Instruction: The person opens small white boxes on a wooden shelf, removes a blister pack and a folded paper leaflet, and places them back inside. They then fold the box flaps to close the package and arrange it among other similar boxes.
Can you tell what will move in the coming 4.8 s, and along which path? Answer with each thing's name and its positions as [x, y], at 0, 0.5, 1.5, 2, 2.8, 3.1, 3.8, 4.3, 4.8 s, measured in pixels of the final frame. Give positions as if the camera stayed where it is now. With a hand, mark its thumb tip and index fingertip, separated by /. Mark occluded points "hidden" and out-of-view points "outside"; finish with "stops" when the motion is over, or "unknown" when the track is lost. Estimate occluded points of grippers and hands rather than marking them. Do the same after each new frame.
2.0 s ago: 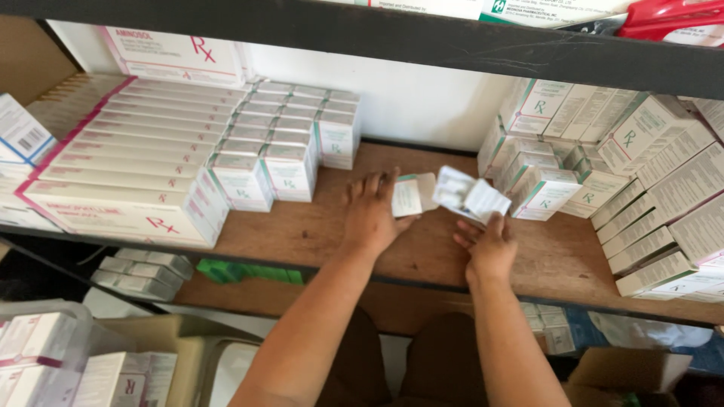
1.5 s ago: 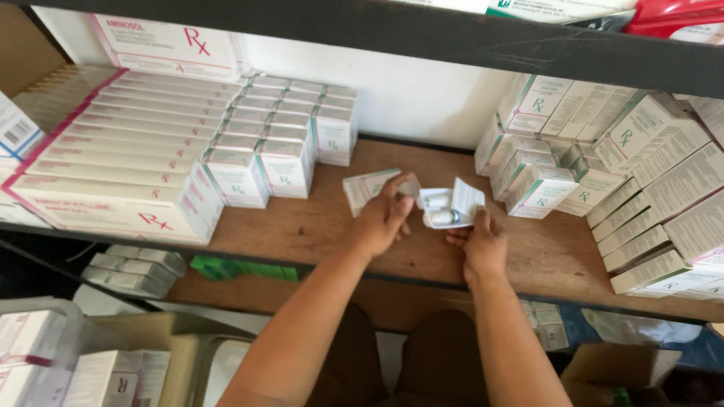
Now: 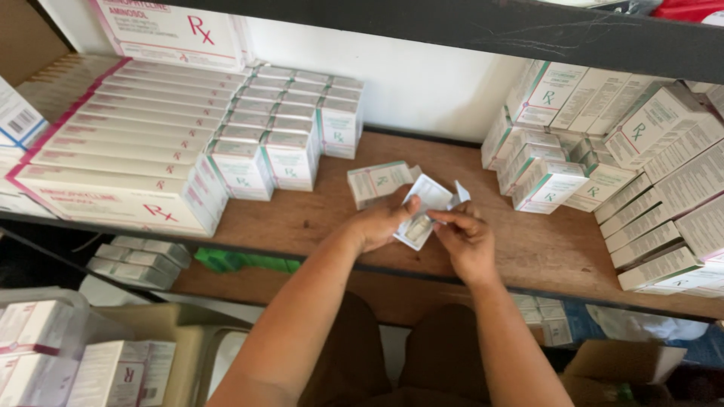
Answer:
white plastic blister tray: [422, 211] [420, 210] [421, 207] [427, 215] [426, 231] stops
left hand: [417, 200]/[428, 192] [409, 191]/[427, 203] [405, 186]/[431, 196] [417, 194]/[435, 203] [428, 213]/[437, 209] [429, 207]/[433, 220] [429, 212]/[436, 213] [424, 204]/[431, 215] [424, 208]/[429, 221]
right hand: [435, 227]/[431, 215] [435, 223]/[438, 203] [441, 219]/[438, 208] [427, 228]/[438, 196] [447, 218]/[445, 202] [448, 217]/[449, 205] [446, 219]/[449, 203] [447, 215]/[446, 193] [449, 217]/[448, 205]

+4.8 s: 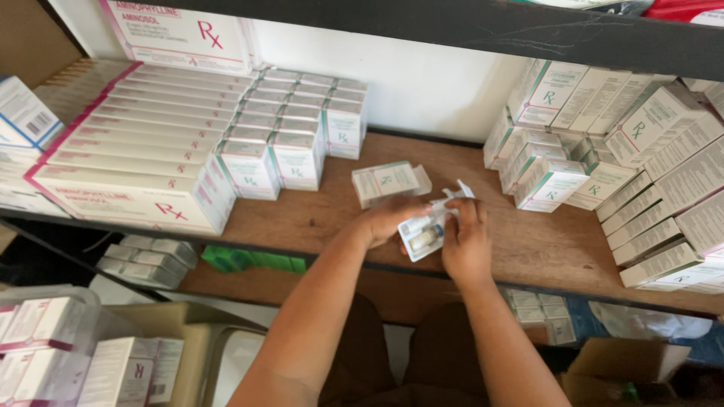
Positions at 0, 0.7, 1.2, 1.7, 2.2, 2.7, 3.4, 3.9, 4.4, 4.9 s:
white plastic blister tray: [427, 231] [428, 223] [427, 222] [425, 230] [426, 232] [432, 220] [432, 219] [431, 216] [432, 222] [439, 230]
clear glass ampoule: hidden hidden hidden [436, 213] [442, 214] [431, 219] [460, 195] [446, 209] [427, 220] [433, 219]
left hand: [427, 209]/[431, 222] [427, 208]/[428, 219] [424, 199]/[429, 211] [426, 204]/[429, 218] [426, 205]/[429, 219] [425, 201]/[430, 213] [421, 197]/[428, 205] [420, 197]/[429, 203] [426, 203]/[431, 209] [430, 211]/[434, 218]
right hand: [452, 218]/[450, 205] [454, 218]/[452, 212] [438, 218]/[440, 192] [449, 216]/[450, 206] [453, 219]/[455, 211] [462, 218]/[464, 213] [491, 211]/[495, 212] [480, 212]/[483, 212] [451, 217]/[461, 211] [437, 225]/[478, 191]

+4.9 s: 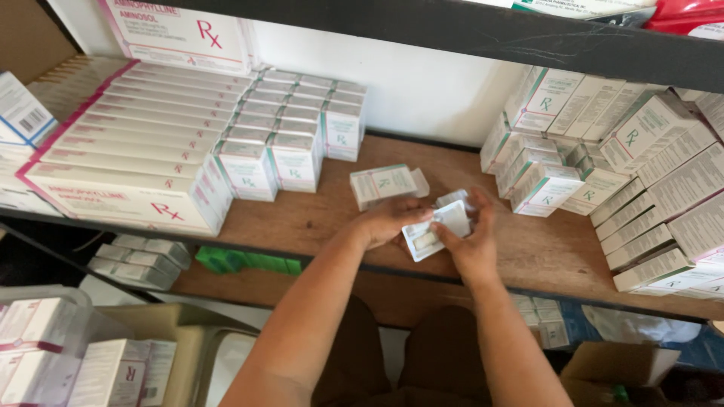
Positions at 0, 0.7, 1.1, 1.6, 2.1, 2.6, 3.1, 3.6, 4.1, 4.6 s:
small white Rx medicine box: [382, 185] [382, 185] [382, 185] [382, 182] [407, 187] [397, 174] [399, 181] [389, 166] [373, 181] [373, 181]
white plastic blister tray: [437, 231] [447, 226] [445, 231] [464, 225] [471, 177] [447, 192] [463, 181] [473, 180] [475, 185] [488, 177]
small vial with blue cap: [428, 240] [439, 234] [435, 239] [453, 230] [458, 183] [437, 196] [452, 186] [461, 181] [465, 187] [478, 180]
clear glass ampoule: [431, 220] [438, 219] [435, 225] [455, 214] [460, 167] [441, 182] [458, 170] [468, 168] [473, 175] [488, 167]
left hand: [428, 212]/[432, 218] [426, 221]/[431, 218] [424, 223]/[427, 220] [419, 198]/[414, 197] [408, 207]/[403, 164] [391, 194]/[397, 151] [393, 201]/[400, 154] [388, 186]/[378, 139] [429, 213]/[446, 189] [441, 198]/[437, 191]
right hand: [435, 226]/[476, 192] [453, 219]/[464, 204] [452, 221]/[460, 210] [468, 217]/[474, 212] [475, 173]/[488, 160] [454, 184]/[461, 179] [473, 175]/[481, 174] [480, 175]/[497, 172] [486, 182]/[494, 182] [500, 175]/[509, 178]

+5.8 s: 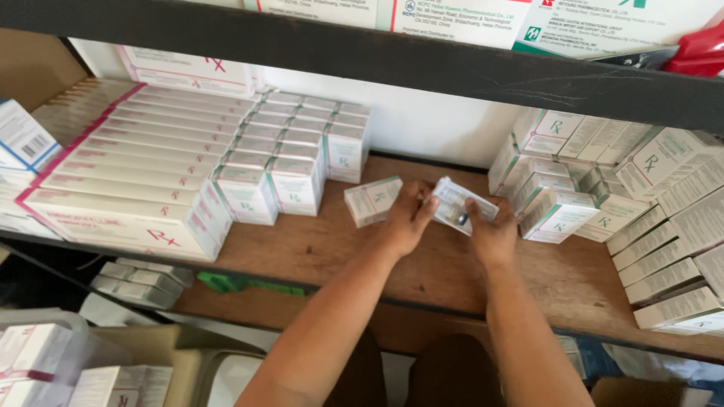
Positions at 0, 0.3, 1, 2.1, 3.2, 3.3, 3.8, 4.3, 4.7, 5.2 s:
small white Rx medicine box: [373, 200] [373, 200] [376, 189] [399, 187] [430, 189] [431, 191] [427, 192] [414, 203] [416, 208] [415, 213]
white plastic blister tray: [463, 208] [456, 211] [460, 205] [443, 199] hidden hidden hidden hidden hidden hidden
left hand: [434, 199]/[423, 193] [439, 207]/[427, 188] [411, 183]/[398, 148] [403, 208]/[415, 169] [428, 210]/[412, 167] [428, 204]/[414, 165] [425, 201]/[412, 156] [417, 196]/[402, 167] [411, 187]/[407, 163] [405, 185]/[408, 181]
right hand: [470, 201]/[480, 204] [464, 206]/[471, 209] [453, 207]/[470, 193] [444, 202]/[451, 183] [461, 183]/[467, 178] [459, 183]/[461, 174] [434, 195]/[442, 173] [431, 199]/[436, 178] [436, 192]/[445, 183] [437, 201]/[433, 186]

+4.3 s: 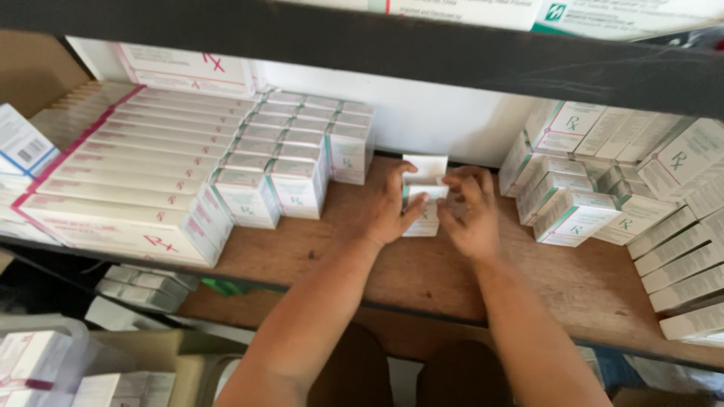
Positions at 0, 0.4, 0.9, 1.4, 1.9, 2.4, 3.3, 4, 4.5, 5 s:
small white Rx medicine box: [423, 206] [426, 211] [425, 217] [424, 219] [424, 221] [425, 218] [443, 192] [447, 195] [434, 177] [440, 189]
left hand: [426, 198]/[411, 169] [420, 190]/[415, 164] [414, 187]/[417, 183] [412, 191]/[416, 187] [414, 194]/[415, 191] [421, 190]/[415, 193] [438, 205]/[424, 179] [422, 202]/[426, 183] [436, 205]/[408, 169] [442, 209]/[423, 160]
right hand: [441, 201]/[446, 179] [446, 194]/[456, 185] [448, 204]/[444, 188] [447, 206]/[432, 192] [441, 211]/[432, 196] [438, 216]/[441, 201] [446, 206]/[465, 183] [459, 209]/[463, 186] [428, 210]/[464, 161] [432, 215]/[444, 177]

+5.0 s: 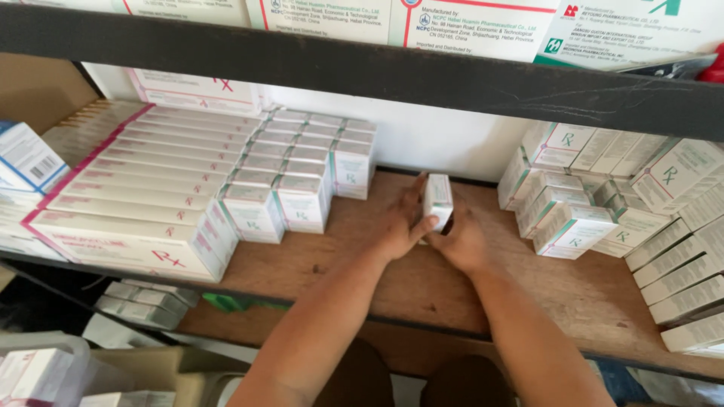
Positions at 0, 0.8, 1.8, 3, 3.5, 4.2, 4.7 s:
small white Rx medicine box: [437, 200] [433, 205] [429, 202] [399, 205] [385, 199] [357, 185] [357, 177]
left hand: [439, 220]/[421, 173] [436, 207]/[404, 170] [431, 232]/[415, 220] [399, 210]/[375, 187] [383, 236]/[361, 193] [368, 217]/[358, 197] [394, 252]/[390, 231]
right hand: [429, 225]/[441, 189] [427, 230]/[446, 202] [425, 230]/[442, 197] [419, 237]/[434, 198] [395, 236]/[409, 211] [378, 214]/[379, 190] [419, 276]/[410, 234]

